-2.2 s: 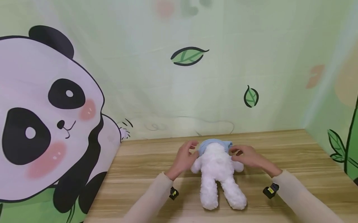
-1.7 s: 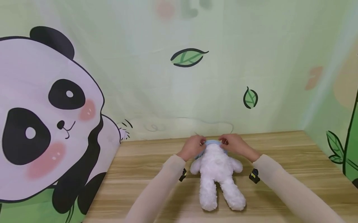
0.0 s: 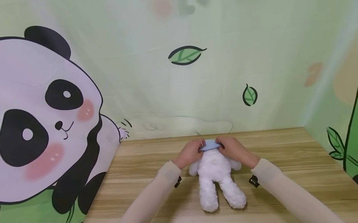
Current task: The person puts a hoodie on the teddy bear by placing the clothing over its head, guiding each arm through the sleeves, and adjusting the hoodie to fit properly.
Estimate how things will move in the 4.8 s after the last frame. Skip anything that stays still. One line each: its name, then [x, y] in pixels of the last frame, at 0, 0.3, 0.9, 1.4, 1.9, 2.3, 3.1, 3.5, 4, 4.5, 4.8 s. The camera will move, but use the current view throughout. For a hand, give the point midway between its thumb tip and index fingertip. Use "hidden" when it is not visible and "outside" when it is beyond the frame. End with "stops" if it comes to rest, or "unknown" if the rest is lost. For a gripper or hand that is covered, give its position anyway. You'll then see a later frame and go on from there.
white teddy bear: [215, 169] [215, 169] [214, 171] [215, 171] [214, 172] [213, 172] [213, 173] stops
light blue hoodie: [211, 145] [211, 145] [211, 148] [212, 151] [212, 152] stops
left hand: [200, 146] [201, 145] [203, 159] [204, 162] [202, 163] stops
right hand: [212, 143] [213, 146] [212, 158] [216, 161] [214, 163] [213, 159] [213, 168] [214, 165] stops

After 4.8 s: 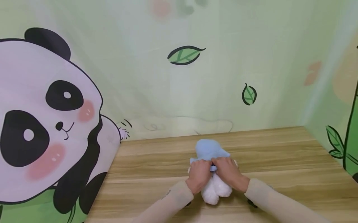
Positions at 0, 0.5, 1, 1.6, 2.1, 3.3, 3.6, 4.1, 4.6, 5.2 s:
left hand: [204, 164] [204, 171] [198, 156] [197, 141] [199, 142] stops
right hand: [212, 163] [215, 169] [215, 156] [205, 140] [205, 141] [205, 143] stops

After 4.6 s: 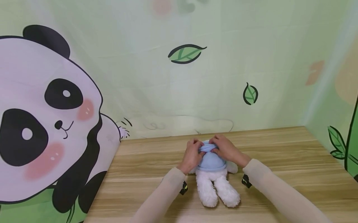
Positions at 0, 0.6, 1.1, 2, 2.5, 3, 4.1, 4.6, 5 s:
white teddy bear: [212, 172] [212, 172] [213, 172] [213, 173] [214, 173] [213, 173] [210, 173] [208, 165] [206, 168]
light blue hoodie: [210, 159] [211, 159] [211, 159] [212, 160] [212, 159] [211, 159] [209, 157] [211, 147] [209, 146]
left hand: [201, 146] [200, 145] [201, 146] [200, 150] [196, 148] [190, 156] [194, 163] [194, 154] [201, 156]
right hand: [206, 144] [206, 143] [207, 144] [211, 148] [214, 147] [222, 154] [211, 158] [214, 153] [210, 155]

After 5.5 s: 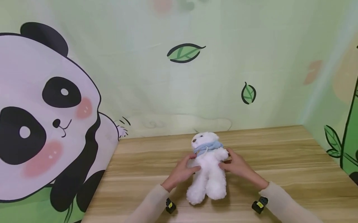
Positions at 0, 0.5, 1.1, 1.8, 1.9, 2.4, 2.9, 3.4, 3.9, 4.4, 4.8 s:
light blue hoodie: [208, 148] [208, 148] [208, 151] [208, 154] [208, 155] [209, 158] [209, 164] [214, 157] stops
left hand: [195, 156] [198, 155] [201, 155] [201, 159] [201, 160] [202, 160] [201, 163] [202, 159] [209, 160] stops
right hand: [214, 152] [210, 147] [209, 152] [209, 157] [209, 158] [209, 157] [210, 161] [219, 157] [217, 159] stops

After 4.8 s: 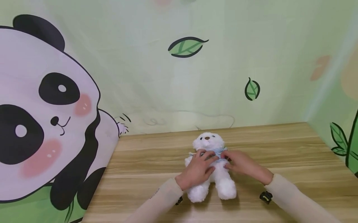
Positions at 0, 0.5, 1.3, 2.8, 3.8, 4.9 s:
right hand: [218, 159] [215, 155] [216, 154] [217, 153] [215, 151] [226, 146]

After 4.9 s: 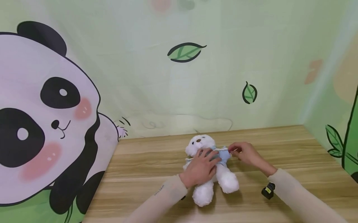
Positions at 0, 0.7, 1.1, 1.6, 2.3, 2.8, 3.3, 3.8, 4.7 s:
light blue hoodie: [222, 156] [221, 157] [221, 158] [221, 157] [221, 158] [210, 155] [206, 154] [205, 156] [205, 158]
left hand: [214, 158] [216, 158] [216, 158] [217, 160] [214, 157] [195, 153] [190, 156] [195, 159] [197, 159]
right hand: [224, 148] [222, 151] [224, 151] [224, 152] [223, 146] [214, 154] [206, 155] [204, 156] [206, 158]

